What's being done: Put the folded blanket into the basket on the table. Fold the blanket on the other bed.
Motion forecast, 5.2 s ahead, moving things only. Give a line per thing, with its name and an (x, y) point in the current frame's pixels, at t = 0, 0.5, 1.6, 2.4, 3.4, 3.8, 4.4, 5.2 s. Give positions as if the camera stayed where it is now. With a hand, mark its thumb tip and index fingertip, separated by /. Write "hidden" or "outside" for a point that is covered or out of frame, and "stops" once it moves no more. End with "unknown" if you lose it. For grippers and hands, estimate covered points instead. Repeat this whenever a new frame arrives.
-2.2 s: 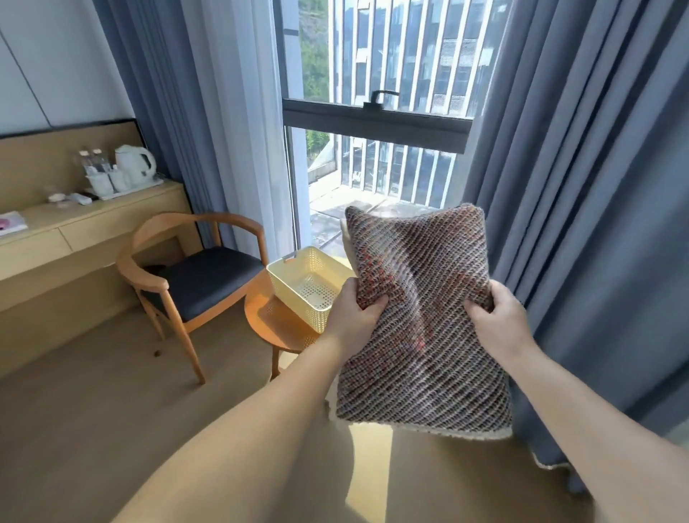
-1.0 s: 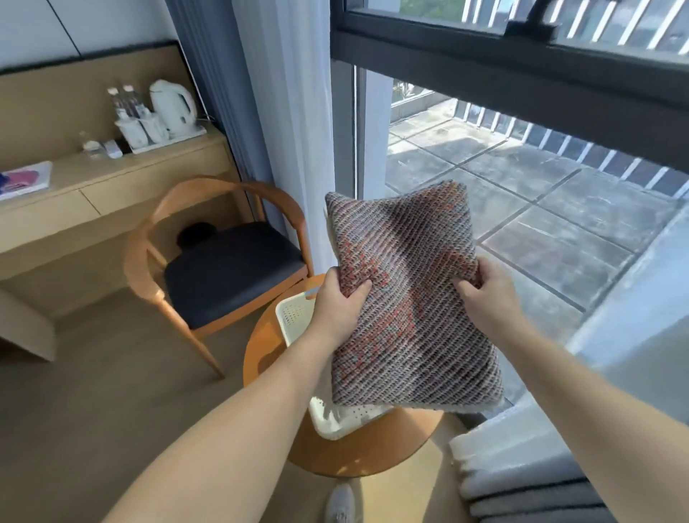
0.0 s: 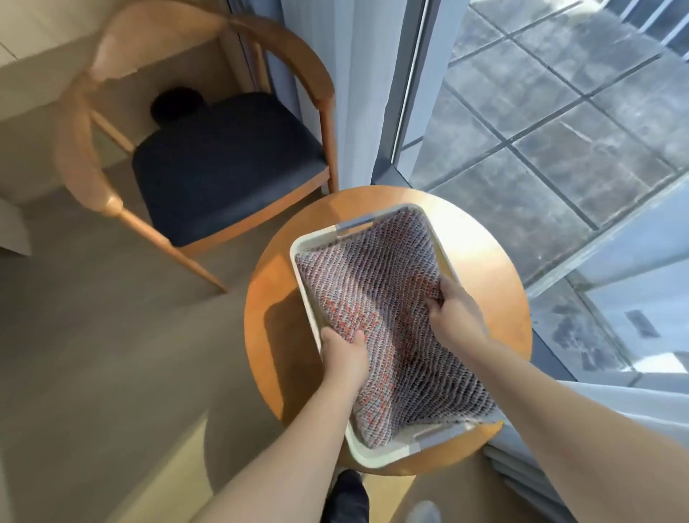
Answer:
patterned woven blanket with tassels: (388, 326) (387, 329) (445, 417) hidden hidden hidden hidden hidden
left hand: (359, 329)/(336, 327) (381, 337)/(347, 310) (350, 444)/(317, 392) unknown
right hand: (432, 297)/(429, 277) (397, 324)/(404, 284) (486, 390)/(487, 368) unknown

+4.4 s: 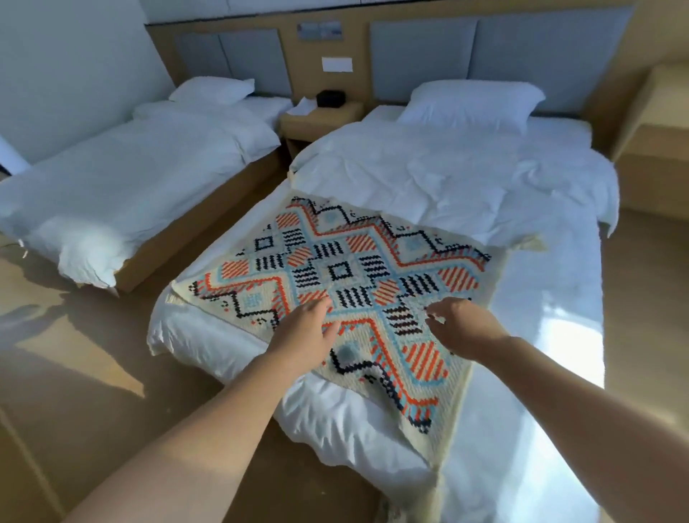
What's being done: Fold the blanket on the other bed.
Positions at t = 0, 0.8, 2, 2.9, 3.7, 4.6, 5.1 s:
patterned woven blanket with tassels: (340, 276) (340, 276) (377, 282) (354, 285) (340, 301) (334, 321) (325, 318)
left hand: (339, 316)/(329, 291) (378, 243)/(378, 229) (415, 269)/(416, 255) (411, 236)/(408, 243) (364, 291)/(364, 297) (337, 379)/(340, 373) (299, 355)/(309, 347)
right hand: (430, 314)/(431, 316) (448, 273)/(452, 267) (496, 252)/(493, 250) (496, 265)/(494, 264) (474, 336)/(471, 341) (426, 450)/(426, 455) (417, 413)/(416, 422)

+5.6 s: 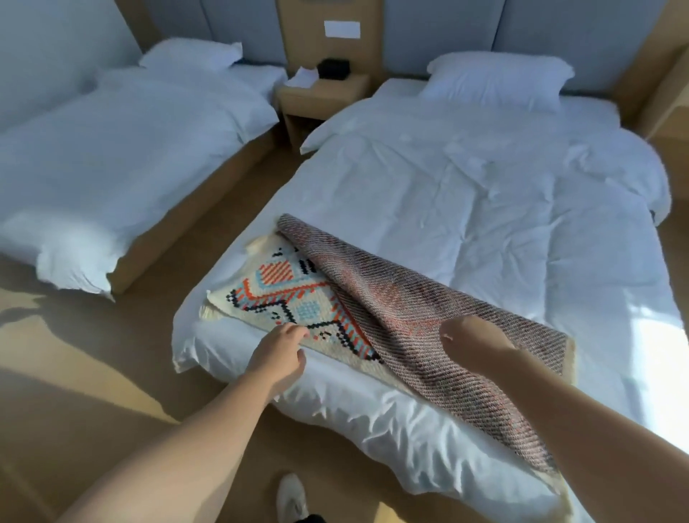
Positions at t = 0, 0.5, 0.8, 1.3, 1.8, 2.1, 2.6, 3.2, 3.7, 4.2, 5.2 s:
patterned woven blanket with tassels: (382, 318) (382, 318) (382, 318) (382, 318) (364, 313) (367, 314) (370, 310) (355, 300) (351, 309) (366, 320) (366, 320)
left hand: (302, 345)/(310, 328) (214, 294)/(226, 284) (229, 272)/(242, 263) (254, 239)/(263, 236) (287, 227)/(300, 223) (300, 244)/(306, 238) (297, 239)/(295, 241) (238, 267)/(241, 266) (204, 292)/(221, 296) (255, 331)/(272, 314) (337, 355)/(355, 344)
right hand: (453, 334)/(451, 348) (315, 304)/(318, 312) (317, 286)/(314, 296) (305, 263)/(304, 266) (329, 247)/(329, 240) (344, 239)/(344, 236) (310, 248)/(330, 250) (295, 284)/(296, 277) (280, 318)/(281, 313) (320, 334)/(330, 318) (415, 403)/(415, 379)

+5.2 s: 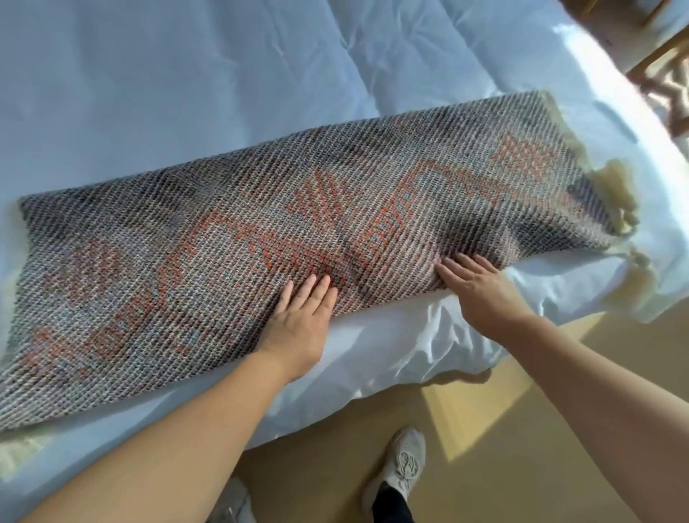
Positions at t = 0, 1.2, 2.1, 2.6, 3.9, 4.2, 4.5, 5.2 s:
patterned woven blanket with tassels: (312, 243) (375, 210) (471, 180) (455, 187) (501, 103) (501, 144) (461, 183) (267, 164)
left hand: (326, 315)/(332, 279) (519, 239)/(512, 200) (585, 238)/(566, 205) (641, 202)/(589, 174) outside outside unknown
right hand: (463, 288)/(436, 259) (596, 183)/(595, 164) (659, 184)/(669, 190) (587, 125)/(567, 106) outside outside outside outside

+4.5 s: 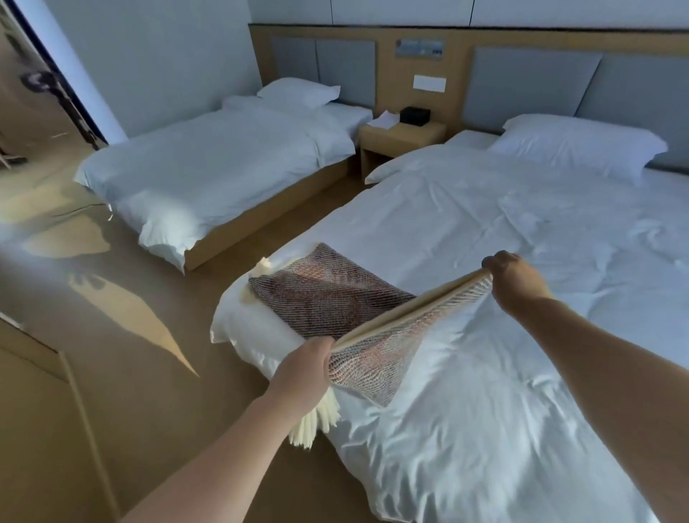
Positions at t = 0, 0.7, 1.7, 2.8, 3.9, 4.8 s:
patterned woven blanket with tassels: (361, 318) (348, 285) (313, 282) (331, 301) (331, 301) (314, 280)
left hand: (330, 347)/(334, 347) (271, 273)/(275, 272) (245, 272)/(248, 275) (314, 306)/(318, 294) (365, 370)/(369, 373) (311, 296)/(316, 296)
right hand: (506, 279)/(493, 272) (399, 205)/(394, 206) (324, 229)/(320, 228) (339, 274)/(356, 264) (402, 300)/(421, 295) (358, 240)/(356, 240)

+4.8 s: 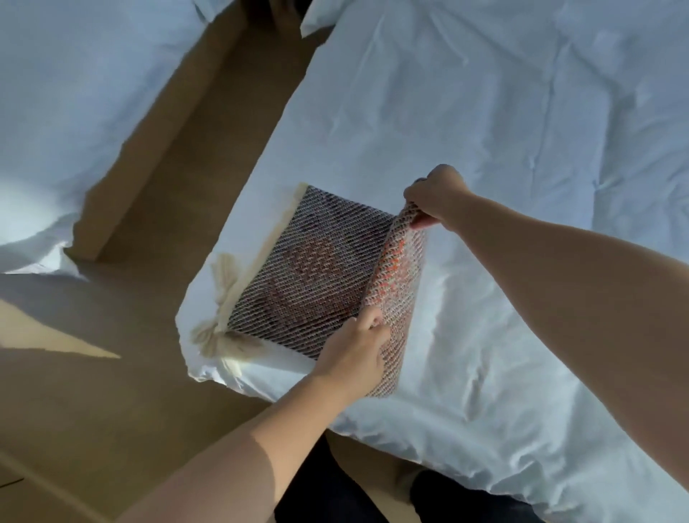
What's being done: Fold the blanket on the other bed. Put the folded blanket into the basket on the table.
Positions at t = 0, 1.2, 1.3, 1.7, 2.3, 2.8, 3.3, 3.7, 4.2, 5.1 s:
patterned woven blanket with tassels: (339, 280) (303, 271) (298, 267) (295, 263) (295, 263) (303, 270) (307, 248) hidden hidden hidden
left hand: (378, 345)/(383, 339) (240, 289)/(252, 284) (247, 282)/(264, 263) (297, 247)/(294, 239) (287, 260)/(275, 229) (289, 236)/(283, 242) (305, 189)/(306, 191) outside unknown
right hand: (417, 194)/(419, 199) (292, 191)/(313, 184) (289, 184)/(311, 177) (334, 219)/(362, 201) (291, 323)/(333, 315) (350, 266)/(367, 275) (388, 251)/(394, 261) unknown

